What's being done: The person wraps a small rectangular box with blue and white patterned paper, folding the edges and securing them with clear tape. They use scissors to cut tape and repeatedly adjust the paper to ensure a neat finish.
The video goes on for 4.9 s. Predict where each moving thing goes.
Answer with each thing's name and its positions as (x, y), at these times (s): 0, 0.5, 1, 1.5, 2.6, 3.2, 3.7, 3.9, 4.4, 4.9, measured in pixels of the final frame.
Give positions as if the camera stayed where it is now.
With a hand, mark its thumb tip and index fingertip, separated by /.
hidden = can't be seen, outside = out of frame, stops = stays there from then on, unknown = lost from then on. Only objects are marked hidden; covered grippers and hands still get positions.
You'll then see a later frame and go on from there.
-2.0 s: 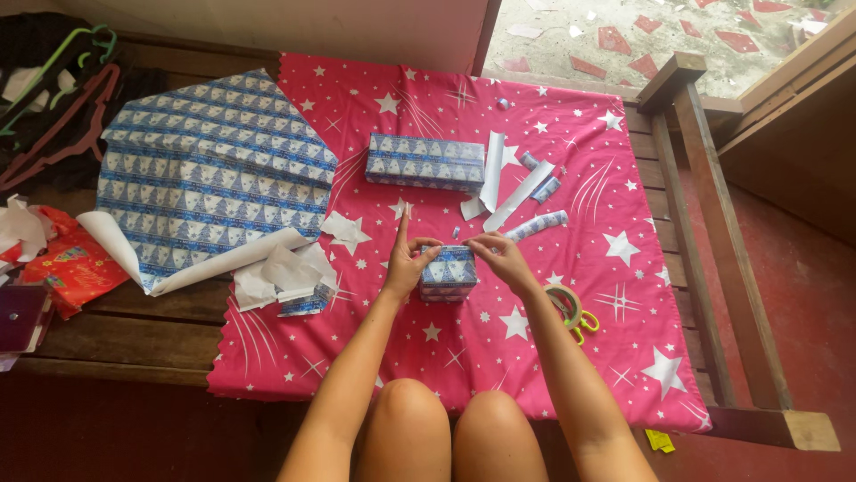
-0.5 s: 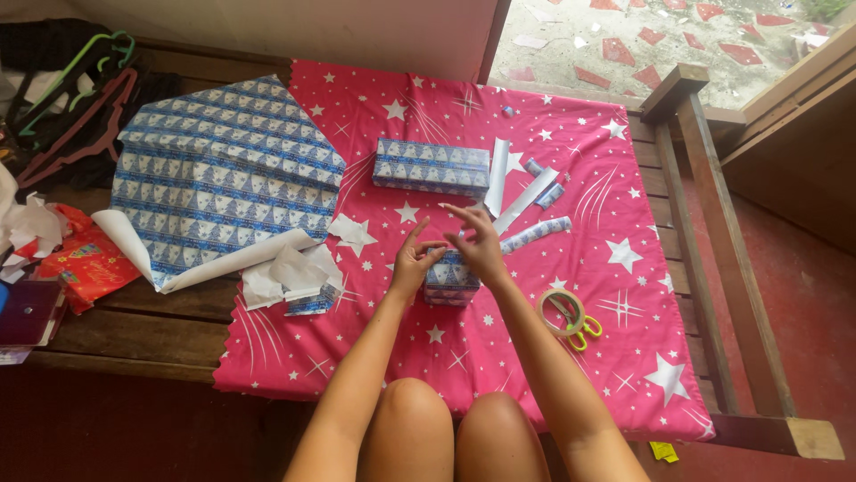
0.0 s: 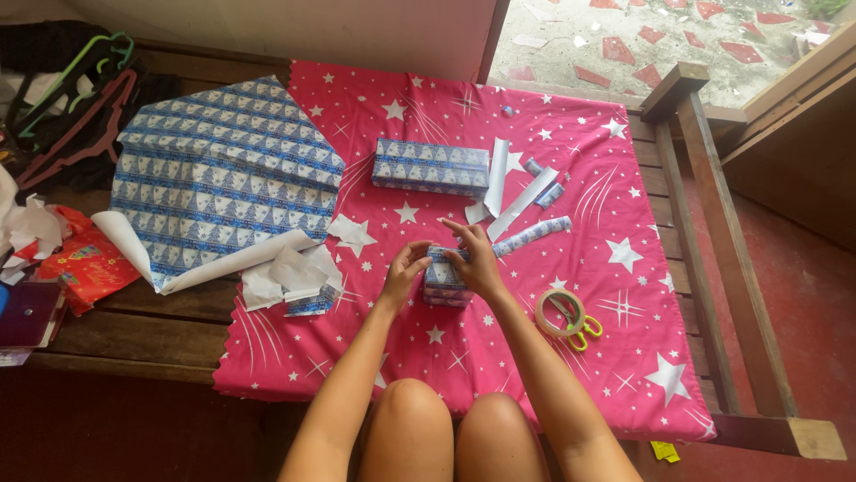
right hand: (445, 255)/(444, 218) (448, 246)/(445, 239) (441, 252)/(440, 245) (440, 256)/(439, 243) (444, 245)/(447, 241) (445, 244)/(445, 247) (448, 247)/(449, 251) (444, 246)/(454, 246) (476, 229)/(461, 236) (479, 247)/(467, 240)

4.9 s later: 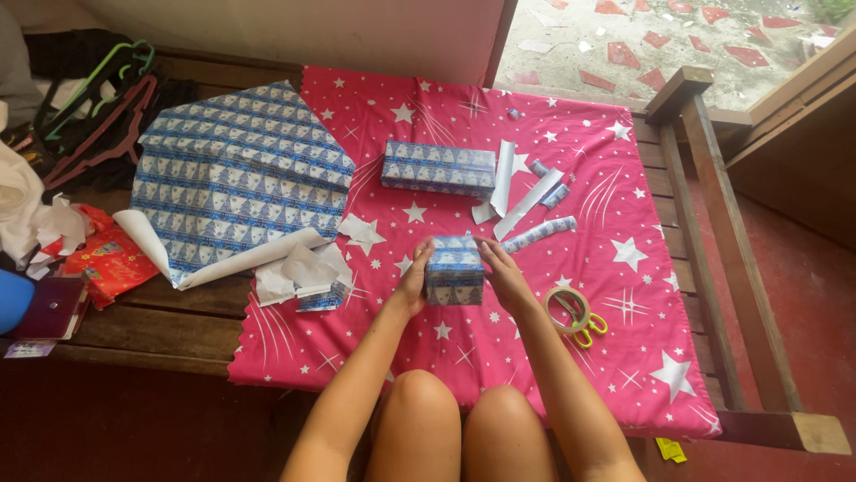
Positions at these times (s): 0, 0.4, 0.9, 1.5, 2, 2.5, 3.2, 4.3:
small box wrapped in blue patterned paper: (453, 270) (452, 260) (453, 251) (476, 254) (468, 258) stops
left hand: (430, 241)/(435, 234) (447, 251)/(446, 240) (450, 270)/(429, 220) (454, 264)/(454, 237) (452, 261)/(438, 234) (461, 263)/(439, 227) (470, 261)/(444, 221) (468, 258)/(451, 222)
right hand: (485, 244)/(474, 238) (484, 257)/(490, 227) (468, 274)/(483, 235) (472, 261)/(506, 227) (482, 272)/(493, 221) (487, 254)/(489, 234) (492, 249)/(477, 226) (472, 239)/(472, 237)

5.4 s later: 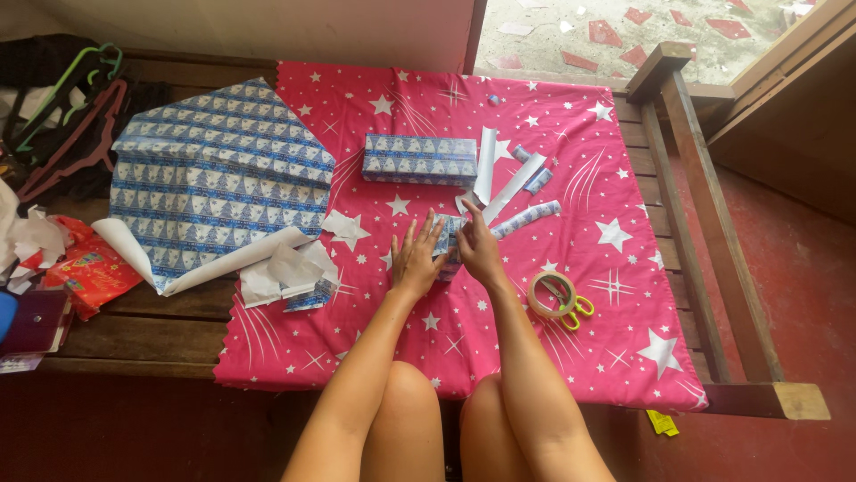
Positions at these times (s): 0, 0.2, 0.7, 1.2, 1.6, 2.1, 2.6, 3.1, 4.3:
small box wrapped in blue patterned paper: (448, 245) (446, 245) (444, 246) (443, 244) (447, 244) (453, 254) (454, 259) stops
left hand: (452, 252)/(442, 219) (455, 256)/(441, 222) (444, 250)/(443, 229) (451, 256)/(441, 240) (444, 248)/(441, 246) (449, 254)/(443, 230) (444, 252)/(448, 233) (443, 248)/(456, 237) (447, 251)/(451, 244)
right hand: (457, 234)/(464, 201) (455, 234)/(459, 201) (452, 235)/(453, 206) (460, 227)/(456, 208) (460, 229)/(467, 206) (468, 241)/(470, 238) (467, 247)/(469, 246) (467, 252)/(465, 240) (466, 284)/(459, 259)

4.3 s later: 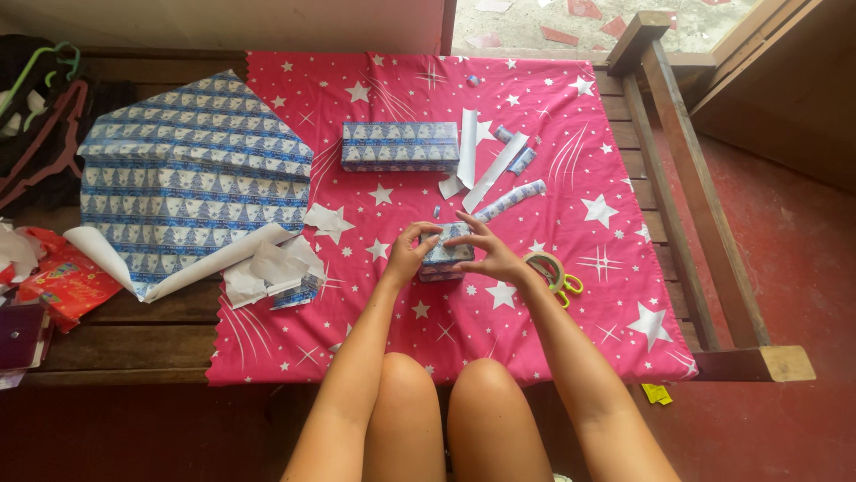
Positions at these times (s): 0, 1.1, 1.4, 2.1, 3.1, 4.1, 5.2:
small box wrapped in blue patterned paper: (445, 250) (428, 239) (420, 244) (420, 240) stops
roll of clear tape: (542, 273) (542, 273) (542, 273) (542, 273) (545, 260) (506, 188) (450, 191)
left hand: (435, 239)/(439, 231) (407, 239)/(398, 232) (400, 240)/(389, 235) (402, 235)/(372, 227) (507, 225)/(498, 208) (496, 192)/(496, 184) (440, 175)/(439, 178)
right hand: (456, 272)/(447, 247) (465, 231)/(461, 234) (457, 239)/(457, 238) (456, 237)/(456, 230) (539, 285)/(537, 279) (505, 215)/(502, 202) (451, 195)/(467, 173)

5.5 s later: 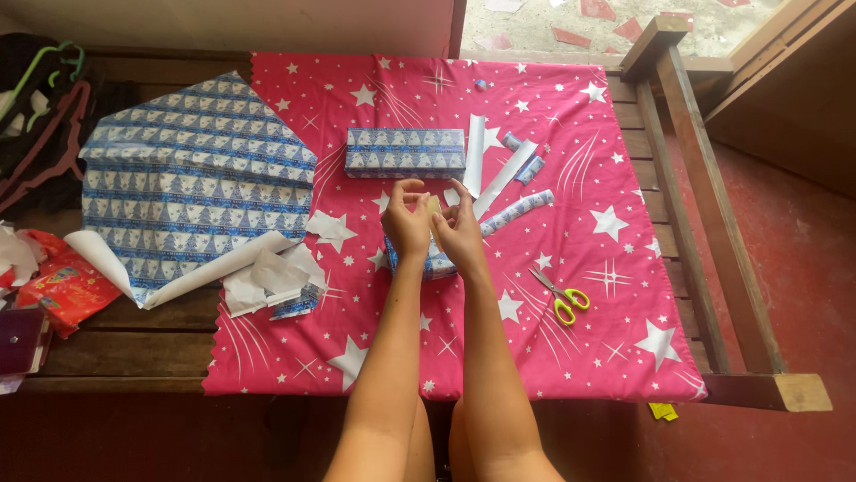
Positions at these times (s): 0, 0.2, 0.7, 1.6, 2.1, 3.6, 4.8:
roll of clear tape: (433, 214) (427, 213) (425, 223) (432, 216) (437, 226) (464, 257) (480, 275)
yellow-handled scissors: (562, 297) (562, 297) (562, 297) (562, 297) (562, 297) (558, 290) (546, 255)
left hand: (425, 194)/(419, 186) (419, 190)/(413, 183) (415, 184)/(411, 186) (427, 189)/(418, 173) (449, 219)/(444, 186) (478, 235)/(479, 198) (491, 261)/(503, 220)
right hand: (434, 215)/(455, 180) (429, 210)/(441, 176) (426, 205)/(432, 183) (430, 193)/(435, 189) (447, 191)/(448, 187) (565, 274)/(562, 262) (548, 268)/(535, 249)

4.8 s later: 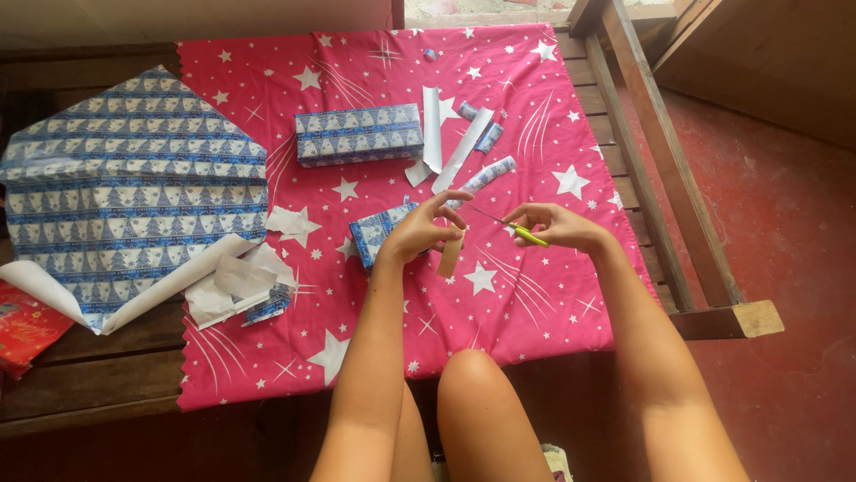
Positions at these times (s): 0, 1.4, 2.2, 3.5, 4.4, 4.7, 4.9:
roll of clear tape: (451, 254) (459, 236) (447, 257) (447, 233) (452, 230) (454, 236) (460, 227)
yellow-handled scissors: (515, 229) (525, 215) (469, 228) (501, 217) (525, 244) (534, 260) (534, 260)
left hand: (460, 239)/(470, 197) (465, 230)/(454, 159) (452, 194)/(422, 142) (452, 195)/(438, 143) (455, 191)/(429, 138) (459, 194)/(428, 136) (461, 210)/(418, 138)
right hand: (517, 242)/(504, 224) (520, 225)/(513, 205) (454, 235)/(467, 222) (511, 240)/(498, 217) (530, 263)/(527, 239) (480, 235)/(475, 227) (467, 231)/(465, 231)

